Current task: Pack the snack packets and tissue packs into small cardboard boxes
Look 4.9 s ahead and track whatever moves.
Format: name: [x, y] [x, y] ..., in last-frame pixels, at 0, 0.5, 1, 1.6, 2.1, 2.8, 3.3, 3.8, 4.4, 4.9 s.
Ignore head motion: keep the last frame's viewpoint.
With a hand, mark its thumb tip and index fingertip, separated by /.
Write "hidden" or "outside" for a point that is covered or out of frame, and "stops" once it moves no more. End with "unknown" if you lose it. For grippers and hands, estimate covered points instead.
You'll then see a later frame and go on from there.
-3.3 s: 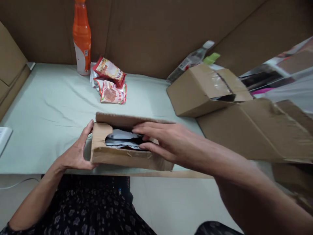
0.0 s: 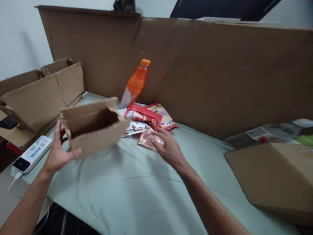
small cardboard box: [94, 129] [88, 93] stops
cardboard box with torn flaps: [274, 176] [274, 176] [274, 176] [274, 189] outside outside outside [155, 195] [152, 187] [155, 196]
white Super Meal packet: hidden hidden hidden hidden outside [187, 234] [178, 227] outside [154, 110] [154, 110]
red and white snack packet: hidden hidden hidden hidden outside outside outside outside outside [132, 193]
left hand: [83, 147]/[60, 119] [91, 105]/[70, 94] [106, 137]/[99, 117] [117, 158]/[109, 136] outside/[157, 160] outside/[156, 183] outside/[154, 182] [118, 202]/[113, 152] [112, 197]/[107, 149] [113, 206]/[106, 153]
right hand: [151, 138]/[148, 133] [154, 172]/[150, 166] [309, 198]/outside outside unknown

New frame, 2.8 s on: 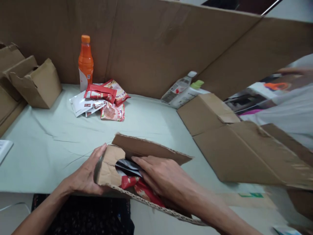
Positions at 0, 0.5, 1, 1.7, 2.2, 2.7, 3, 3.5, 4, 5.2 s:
cardboard box with torn flaps: [142, 176] [143, 178] [110, 154] [106, 149] [108, 154] [108, 153] [89, 148] [24, 111] [5, 111] [5, 111]
open cardboard box: [247, 153] [247, 153] [247, 153] [247, 153] [247, 153] [247, 153] [247, 153] [247, 153] [247, 153] [213, 149]
white Super Meal packet: [128, 168] [124, 166] [183, 93] [104, 90] stops
red and white snack packet: [141, 189] [141, 189] [141, 189] [141, 189] [93, 159] [102, 79] [106, 84] stops
left hand: [110, 193]/[106, 145] [111, 196]/[105, 144] [82, 170]/[69, 134] [78, 169]/[65, 134] [79, 175]/[65, 137] [81, 178]/[68, 138] [62, 174]/[46, 137] [27, 133]/outside [49, 138]/[21, 128] [115, 175]/[120, 163]
right hand: [141, 169]/[133, 166] [133, 168]/[130, 169] [187, 111]/[179, 109] [118, 98]/[114, 98] [109, 154]/[98, 160] [110, 84]/[108, 80] [116, 102]/[112, 97] [120, 132]/[118, 128] [118, 133]/[115, 129] [227, 139]/[229, 143]

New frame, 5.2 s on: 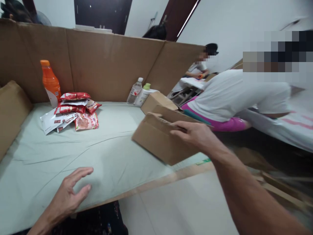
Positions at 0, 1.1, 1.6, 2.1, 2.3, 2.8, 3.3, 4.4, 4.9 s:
open cardboard box: [164, 138] [102, 172] [74, 166] [15, 117] [21, 106] [28, 103] stops
taped cardboard box: [159, 103] [159, 103] [159, 103] [159, 103] [159, 103] [159, 103] [159, 103] hidden [152, 155]
flat white snack packets: [55, 121] [55, 121] [55, 121] [55, 121] [55, 121] [60, 124] [62, 123] [63, 129] [64, 127]
clear and red snack bag: hidden [78, 172] [111, 114] [106, 121] [105, 121] [105, 122] [103, 118] stops
left hand: [90, 186]/[95, 172] [70, 201]/[62, 155] [49, 198]/[33, 161] [25, 136]/outside [32, 122]/outside [50, 129]/[42, 124] [64, 134]/[60, 131] [55, 137]/[51, 133] [63, 138]/[58, 130]
right hand: [167, 129]/[170, 131] [105, 161]/[115, 174] [117, 113]/[121, 115] [118, 132]/[118, 131] [116, 133]/[118, 131] [116, 133]/[120, 130] [115, 130]/[116, 127] unknown

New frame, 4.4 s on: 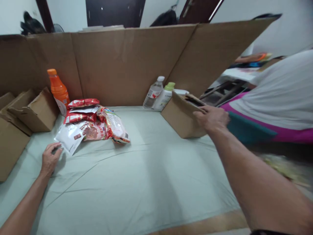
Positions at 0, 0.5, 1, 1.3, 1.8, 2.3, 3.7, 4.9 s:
taped cardboard box: hidden [186, 195] outside outside outside [118, 216] [95, 214] [94, 221]
purple tissue pack: hidden outside outside outside outside [131, 197] hidden [145, 145]
left hand: [63, 145]/[60, 141] [69, 148]/[64, 139] outside/[71, 172] outside/[82, 169] [85, 234]/[77, 171] [88, 222]/[83, 166] [68, 222]/[63, 173] outside/[64, 177]

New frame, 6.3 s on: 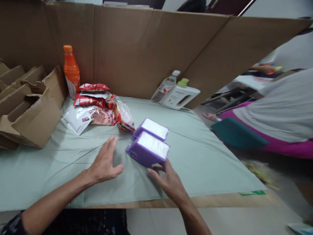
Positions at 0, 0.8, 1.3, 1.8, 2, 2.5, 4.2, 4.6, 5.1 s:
taped cardboard box: [32, 119] [32, 119] [29, 121] [85, 182] [87, 186] [88, 180] [81, 172] [87, 172] [86, 170]
purple tissue pack: [152, 129] [137, 122] [135, 125] [135, 125] [135, 125] [135, 125] [135, 125] [135, 125] [132, 126]
purple tissue pack: [148, 149] [128, 137] [121, 140] [121, 140] [121, 140] [121, 140] [86, 166] [67, 166] [65, 167]
left hand: [120, 166]/[115, 138] [114, 142]/[113, 128] [31, 128]/[28, 114] [21, 200]/[34, 204] [29, 201]/[41, 204] [48, 222]/[52, 185] [42, 193]/[51, 189] [40, 200]/[55, 182] [38, 194]/[55, 183]
right hand: [149, 168]/[155, 153] [131, 148]/[141, 133] [130, 180]/[127, 172] [122, 178]/[115, 163] [113, 183]/[97, 181] [113, 199]/[113, 201] [92, 178]/[76, 156] [72, 181]/[62, 159] [129, 127]/[132, 114]

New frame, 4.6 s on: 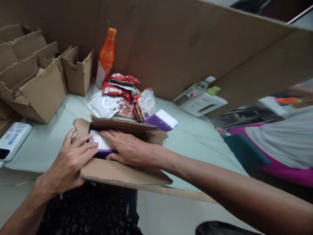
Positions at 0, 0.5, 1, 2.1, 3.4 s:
taped cardboard box: [122, 151] [117, 151] [117, 145] [119, 140] [121, 142]
purple tissue pack: [162, 121] [159, 119] [247, 124] [136, 143] hidden
purple tissue pack: [101, 144] [104, 144] [105, 138] [106, 140] hidden
left hand: [84, 166]/[100, 154] [80, 162]/[97, 155] [90, 160]/[101, 149] [90, 157]/[75, 134] [97, 144]/[106, 129]
right hand: [107, 157]/[96, 137] [157, 120]/[161, 108] [208, 145]/[232, 99] [145, 133]/[130, 126] [142, 164]/[135, 136]

